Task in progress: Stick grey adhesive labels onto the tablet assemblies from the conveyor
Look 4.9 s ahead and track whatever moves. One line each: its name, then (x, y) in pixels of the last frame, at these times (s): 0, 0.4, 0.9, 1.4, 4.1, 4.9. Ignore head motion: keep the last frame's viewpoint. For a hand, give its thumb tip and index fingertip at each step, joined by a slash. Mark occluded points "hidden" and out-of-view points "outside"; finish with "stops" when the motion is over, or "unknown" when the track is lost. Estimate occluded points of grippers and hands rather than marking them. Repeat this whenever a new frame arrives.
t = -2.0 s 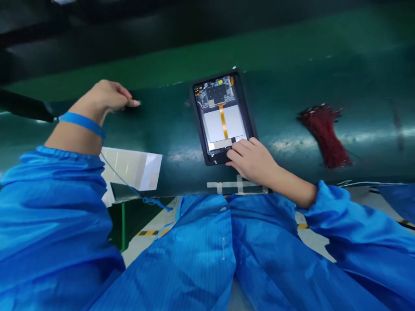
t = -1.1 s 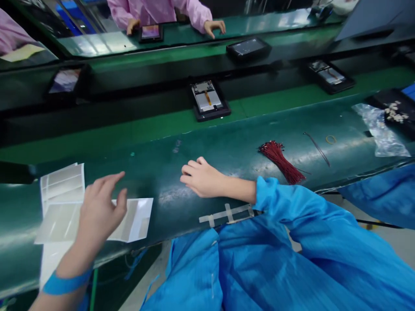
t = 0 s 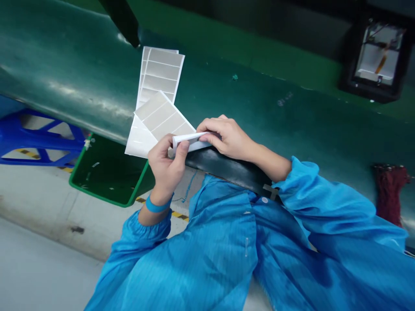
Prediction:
open tablet assembly in black tray: hidden hidden hidden hidden (338, 44) (294, 166)
sheet of grey labels: (169, 124) (170, 123) (173, 122) (176, 121) (213, 109) (213, 109)
grey adhesive label: hidden (185, 135) (190, 131) (197, 130) hidden hidden
left hand: (187, 141)/(184, 145) (188, 132)/(186, 133) (187, 128)/(186, 133) (196, 129)/(194, 132) (354, 107)/(343, 87) (263, 166)/(264, 149)
right hand: (199, 138)/(198, 139) (194, 130)/(193, 134) (198, 129)/(196, 128) (207, 127)/(201, 129) (385, 36)/(373, 73) (367, 154)/outside

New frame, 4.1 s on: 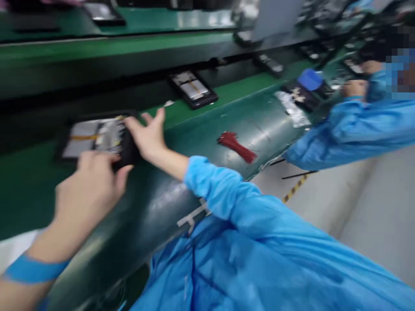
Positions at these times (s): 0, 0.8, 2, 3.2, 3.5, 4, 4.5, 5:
open tablet assembly in black tray: (97, 140) (189, 186) (174, 178) (174, 177) (174, 177) stops
left hand: (140, 165)/(128, 156) (168, 215)/(157, 203) (179, 216)/(184, 207) (181, 216)/(186, 205) (182, 216)/(187, 204) (186, 221)/(185, 206) (179, 224)/(188, 210) (190, 209)/(195, 198)
right hand: (132, 109)/(163, 112) (187, 165)/(179, 127) (191, 199)/(195, 203) (193, 198)/(195, 202) (193, 199)/(195, 202) (199, 202)/(195, 199) (218, 167)/(213, 165) (219, 138)/(218, 141)

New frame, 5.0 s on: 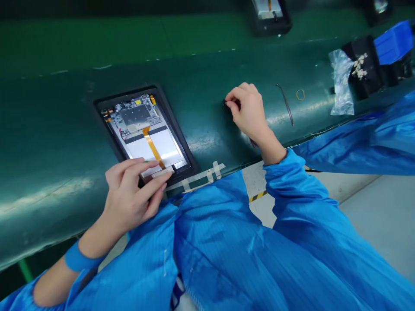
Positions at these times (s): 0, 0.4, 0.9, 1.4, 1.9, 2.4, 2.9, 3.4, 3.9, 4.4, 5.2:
open tablet assembly in black tray: (145, 136) (141, 136) (141, 136) (144, 138) (142, 137) (141, 137) (140, 138) (137, 139) (137, 142) (141, 142) (140, 141)
thin red wire: hidden (184, 150) (168, 167) (180, 166) (180, 168) (180, 169) (181, 167) (212, 155) (192, 154) (172, 153) (180, 154)
left hand: (161, 185)/(170, 174) (173, 154)/(176, 152) (164, 172)/(162, 176) (161, 184)/(164, 177) (162, 185)/(166, 179) (172, 184)/(177, 180) (150, 187)/(156, 180) (154, 178)/(157, 186) (112, 186)/(113, 181) (96, 108)/(96, 113) (101, 112)/(101, 111)
right hand: (225, 100)/(224, 104) (181, 147)/(177, 121) (165, 173)/(169, 170) (181, 174)/(186, 175) (182, 174)/(186, 177) (184, 171)/(185, 174) (184, 166)/(183, 167) (164, 173)/(169, 178) (168, 192)/(172, 189) (171, 151)/(175, 155) (179, 151)/(181, 155)

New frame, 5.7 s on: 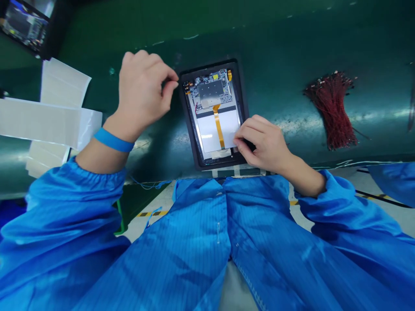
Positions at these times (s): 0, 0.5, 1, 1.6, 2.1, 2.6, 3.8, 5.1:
open tablet assembly in black tray: (215, 114) (217, 114) (214, 108) outside stops
open tablet assembly in black tray: (31, 19) (31, 19) (31, 19) (31, 19) (31, 19) (31, 19) outside (220, 100)
sheet of grey labels: (45, 123) (45, 123) (45, 123) (33, 126) (73, 125) stops
stack of label sheets: (60, 99) (60, 99) (60, 99) outside (46, 103) stops
thin red wire: (233, 141) (237, 145) (258, 142) hidden hidden hidden hidden hidden
left hand: (180, 84)/(169, 83) (181, 87)/(181, 85) (111, 66)/(105, 76) (112, 105)/(102, 69) (141, 140)/(148, 116) (136, 148)/(142, 126) (106, 39)/(84, 44) (233, 150)/(225, 153)
right hand: (238, 141)/(237, 145) (242, 144)/(241, 148) (222, 157)/(223, 161) (182, 33)/(188, 31) (126, 114)/(130, 117) (117, 90)/(120, 98) (210, 113)/(201, 120) (353, 95)/(352, 92)

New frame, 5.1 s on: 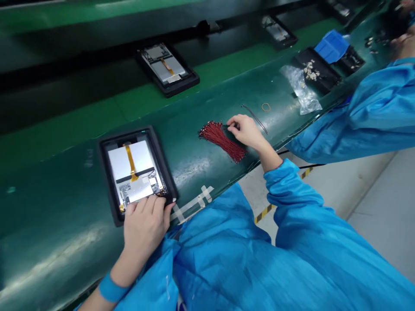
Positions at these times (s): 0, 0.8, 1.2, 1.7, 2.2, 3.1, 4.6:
open tablet assembly in black tray: (136, 173) (133, 175) (133, 175) (131, 176) (140, 170) (123, 185) (130, 185)
thin red wire: (227, 126) (158, 195) (128, 220) (154, 200) (163, 184) hidden hidden
left hand: (170, 203)/(162, 210) (156, 204)/(159, 198) (136, 225)/(140, 220) (129, 220)/(121, 208) (133, 218)/(120, 206) (87, 204)/(73, 206) (150, 230)/(160, 218)
right hand: (231, 128)/(229, 127) (159, 191)/(160, 195) (131, 223)/(128, 228) (156, 199)/(158, 205) (166, 184)/(169, 187) (179, 177)/(182, 182) (164, 212)/(170, 214)

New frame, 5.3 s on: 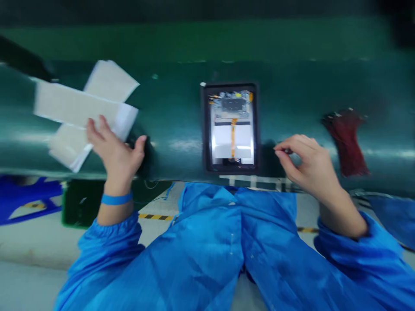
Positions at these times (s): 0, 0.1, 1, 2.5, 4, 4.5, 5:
sheet of grey labels: (84, 109) (89, 112) (67, 148) (138, 168) (112, 160) stops
left hand: (149, 137)/(105, 116) (137, 138)/(109, 124) (117, 167)/(119, 161) (136, 155)/(136, 163) (123, 115)/(91, 108) (156, 142)/(156, 147) (77, 179)/(82, 180)
right hand: (278, 151)/(275, 154) (268, 149)/(266, 152) (118, 148)/(97, 135) (166, 150)/(158, 150) (153, 139)/(164, 137) (155, 151)/(155, 145) (176, 158)/(167, 158)

